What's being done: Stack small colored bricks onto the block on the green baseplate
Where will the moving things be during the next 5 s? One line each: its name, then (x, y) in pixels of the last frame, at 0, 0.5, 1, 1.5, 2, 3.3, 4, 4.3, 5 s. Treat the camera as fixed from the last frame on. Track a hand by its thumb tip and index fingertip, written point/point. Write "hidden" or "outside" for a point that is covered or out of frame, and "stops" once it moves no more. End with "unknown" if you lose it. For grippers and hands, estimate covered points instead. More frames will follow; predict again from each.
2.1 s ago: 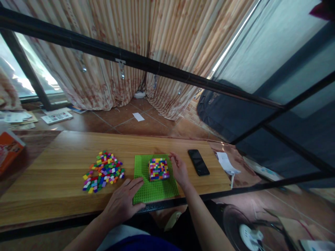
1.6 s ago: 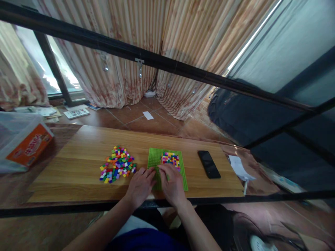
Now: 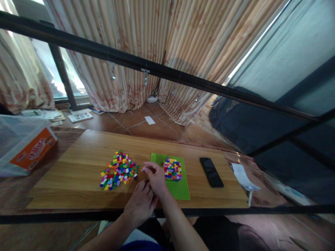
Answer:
small pale pink brick: (144, 168) (187, 164) (182, 159) (181, 159) (180, 159) hidden hidden hidden hidden
small pale lilac brick: hidden hidden hidden hidden hidden hidden (134, 178) (135, 174) (164, 174)
right hand: (145, 168)/(144, 165) (186, 164)/(186, 158) (182, 162)/(178, 151) (182, 161)/(178, 152) (180, 161)/(179, 154) (186, 158)/(183, 155) (135, 178)/(134, 176) (136, 175)/(132, 175) (166, 171)/(163, 167)

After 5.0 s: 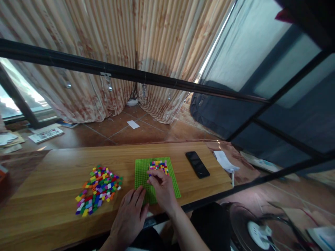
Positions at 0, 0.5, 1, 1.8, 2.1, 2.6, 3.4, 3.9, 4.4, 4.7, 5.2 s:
small pale lilac brick: (149, 181) (169, 169) (166, 164) (167, 163) (166, 162) (166, 162) hidden hidden hidden hidden hidden
small white brick: (119, 188) (119, 188) (119, 188) (119, 188) (119, 188) (119, 188) (118, 190) (136, 179) (153, 170) (167, 163) (166, 163)
right hand: (150, 177)/(147, 174) (170, 170)/(167, 166) (167, 164)/(165, 163) (168, 163)/(165, 162) (167, 161)/(165, 161) (166, 162)/(164, 162) (123, 191)/(118, 193) (121, 189)/(114, 191) (154, 171)/(151, 171) (166, 163)/(165, 163) (165, 164)/(164, 163)

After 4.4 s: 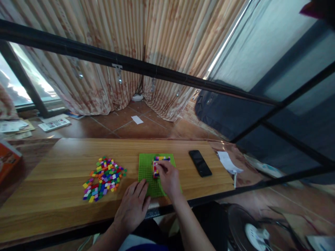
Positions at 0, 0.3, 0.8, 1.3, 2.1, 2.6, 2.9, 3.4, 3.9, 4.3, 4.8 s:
small white brick: (157, 165) (170, 159) (169, 159) (169, 159) hidden hidden hidden hidden hidden hidden hidden
small green brick: hidden hidden hidden hidden (126, 171) (123, 175) (122, 175) (148, 164) (168, 161) stops
right hand: (157, 166)/(154, 165) (170, 159)/(168, 159) (169, 159)/(168, 159) (168, 159)/(169, 158) (176, 158)/(175, 157) (127, 178)/(124, 179) (125, 177)/(122, 178) (150, 165)/(146, 163) (170, 162)/(167, 160) (168, 160)/(164, 159) (168, 160)/(166, 158)

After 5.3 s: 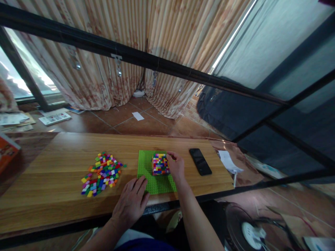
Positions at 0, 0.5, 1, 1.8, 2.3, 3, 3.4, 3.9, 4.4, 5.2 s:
small dark green brick: (125, 165) (125, 165) (125, 165) (124, 166) (146, 164) (164, 159) (164, 157) (166, 156) (165, 155) hidden
right hand: (168, 155)/(166, 154) (167, 155)/(165, 153) (168, 152)/(166, 150) (125, 167)/(123, 168) (147, 165)/(144, 162) (167, 158)/(162, 157) (167, 158)/(162, 156) (167, 156)/(166, 154) (166, 154)/(164, 154) (175, 153)/(171, 151)

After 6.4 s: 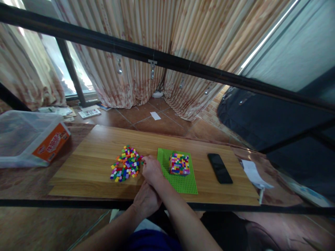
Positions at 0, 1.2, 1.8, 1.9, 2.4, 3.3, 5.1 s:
small dark brick: (142, 161) (143, 161) (156, 163) (163, 163) (187, 156) (183, 158) hidden
right hand: (145, 166)/(140, 163) (143, 166)/(139, 162) (157, 164)/(153, 163) (164, 164)/(160, 163) (187, 158)/(185, 156) (183, 157)/(183, 155) unknown

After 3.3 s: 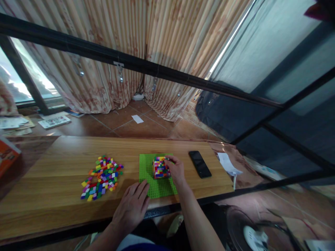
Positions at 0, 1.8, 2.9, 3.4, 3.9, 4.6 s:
left hand: (147, 198)/(150, 187) (144, 198)/(148, 188) (109, 191)/(112, 187) (113, 189)/(115, 187) (109, 186)/(111, 181) (113, 175)/(115, 173)

